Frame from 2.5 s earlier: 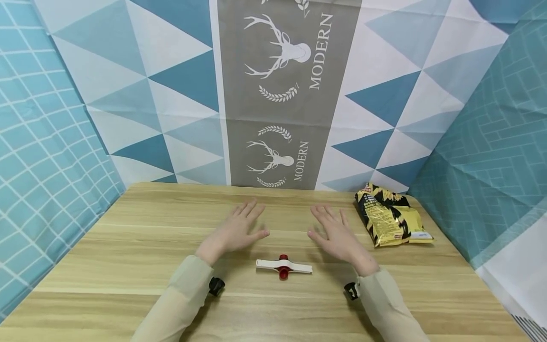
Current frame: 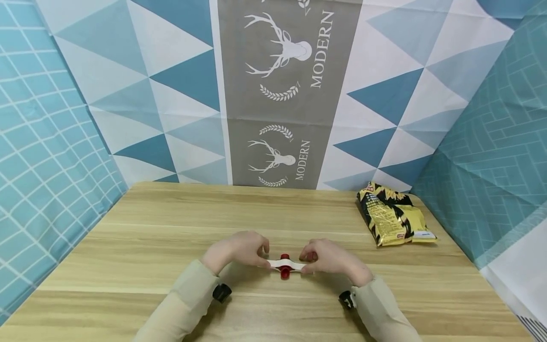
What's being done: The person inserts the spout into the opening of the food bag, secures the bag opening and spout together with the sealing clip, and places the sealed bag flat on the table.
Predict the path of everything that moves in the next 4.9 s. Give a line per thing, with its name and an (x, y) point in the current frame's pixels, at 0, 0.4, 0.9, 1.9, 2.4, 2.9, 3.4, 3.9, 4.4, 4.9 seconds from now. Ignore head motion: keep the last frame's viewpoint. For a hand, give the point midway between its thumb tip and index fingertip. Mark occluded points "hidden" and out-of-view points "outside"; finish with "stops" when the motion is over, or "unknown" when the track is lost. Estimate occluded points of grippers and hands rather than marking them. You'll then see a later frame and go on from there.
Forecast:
white sealing clip: (286, 264) (287, 263) (286, 260) (287, 244) (287, 240) (289, 236) (289, 235) (289, 233) (295, 233) (298, 232)
red spout: (285, 269) (285, 268) (284, 264) (286, 236) (286, 233) (287, 228) stops
left hand: (263, 264) (264, 270) (262, 266) (268, 244) (272, 243) (273, 237) (274, 235) (274, 235) (281, 237) (282, 234)
right hand: (297, 269) (302, 273) (301, 269) (299, 248) (298, 243) stops

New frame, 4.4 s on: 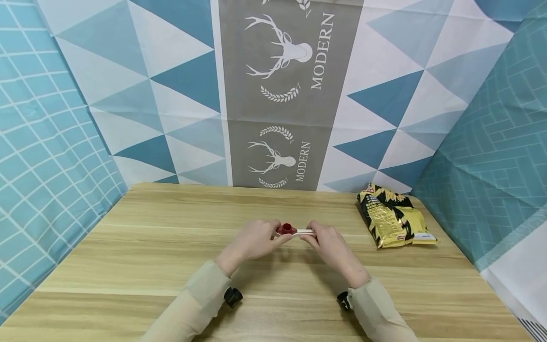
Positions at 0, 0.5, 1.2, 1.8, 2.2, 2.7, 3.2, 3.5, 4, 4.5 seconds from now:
white sealing clip: (296, 235) (298, 234) (298, 233) (299, 234) (297, 235) (298, 240) (296, 248) (294, 251) (292, 255) (292, 257)
right hand: (299, 238) (299, 241) (295, 237) (302, 233) (301, 232) (303, 235) (303, 243) (303, 247) (304, 254) (305, 254)

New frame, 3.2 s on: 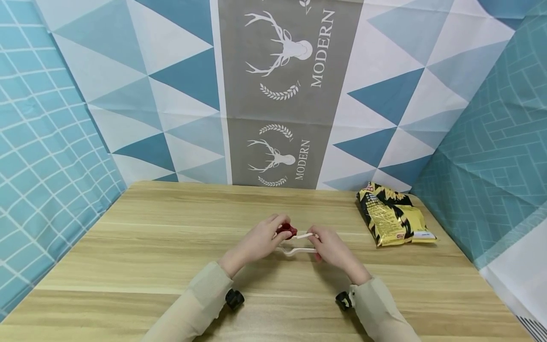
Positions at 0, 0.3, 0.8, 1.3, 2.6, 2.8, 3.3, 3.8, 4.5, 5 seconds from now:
white sealing clip: (296, 246) (294, 249) (291, 254) stops
right hand: (303, 241) (303, 246) (304, 253) (304, 253) (314, 240) (323, 235) (347, 225) (370, 223) (378, 229) (382, 232)

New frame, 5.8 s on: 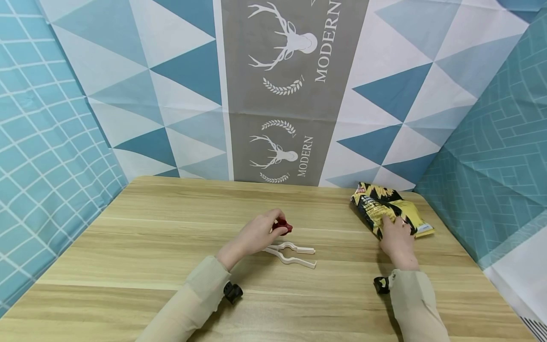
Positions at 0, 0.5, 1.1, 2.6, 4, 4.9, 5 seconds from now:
black and gold chip bag: (386, 210) (378, 208) (370, 208) (355, 207) (346, 207) (345, 211) (345, 212)
right hand: (383, 230) (380, 228) (379, 224) (367, 217) (364, 212) (374, 204) (374, 203)

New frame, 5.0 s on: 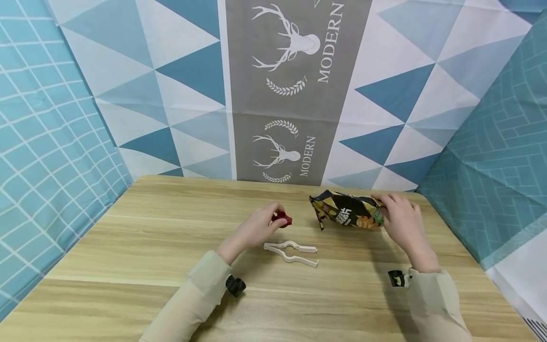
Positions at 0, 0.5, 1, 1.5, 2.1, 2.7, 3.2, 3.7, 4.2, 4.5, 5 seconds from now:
red spout: (283, 219) (286, 216) (290, 208) (293, 201) (296, 197) (299, 197) (302, 199) stops
black and gold chip bag: (347, 211) (345, 213) (344, 214) (342, 216) (335, 217) (332, 218) (332, 218) (336, 217) (334, 217) (334, 217) (336, 221)
left hand: (282, 220) (284, 216) (289, 208) (291, 200) (290, 192) (292, 192) (299, 196) (300, 202) stops
right hand: (376, 202) (374, 201) (372, 201) (370, 202) (361, 203) (359, 203) (358, 202) (363, 201) (343, 201) (329, 198) (311, 202)

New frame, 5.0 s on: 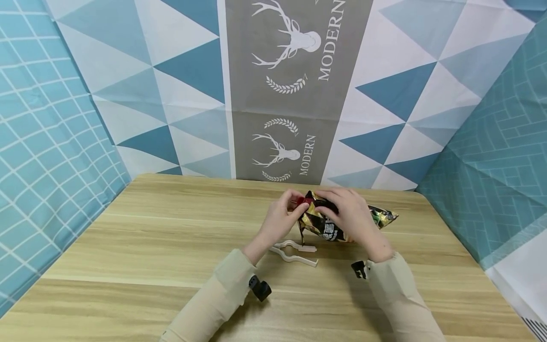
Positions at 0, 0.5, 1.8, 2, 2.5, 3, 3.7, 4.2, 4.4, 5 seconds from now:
red spout: (303, 201) (304, 201) (306, 201) (306, 200) (308, 200) (309, 199) (309, 199) (310, 198) (312, 196) (313, 193)
left hand: (302, 203) (302, 202) (304, 202) (304, 202) (291, 193) (284, 222) (282, 253) (282, 253) (281, 259) (267, 246)
right hand: (311, 202) (321, 199) (314, 204) (313, 204) (316, 202) (316, 201) (316, 201) (318, 200) (320, 198) (322, 196)

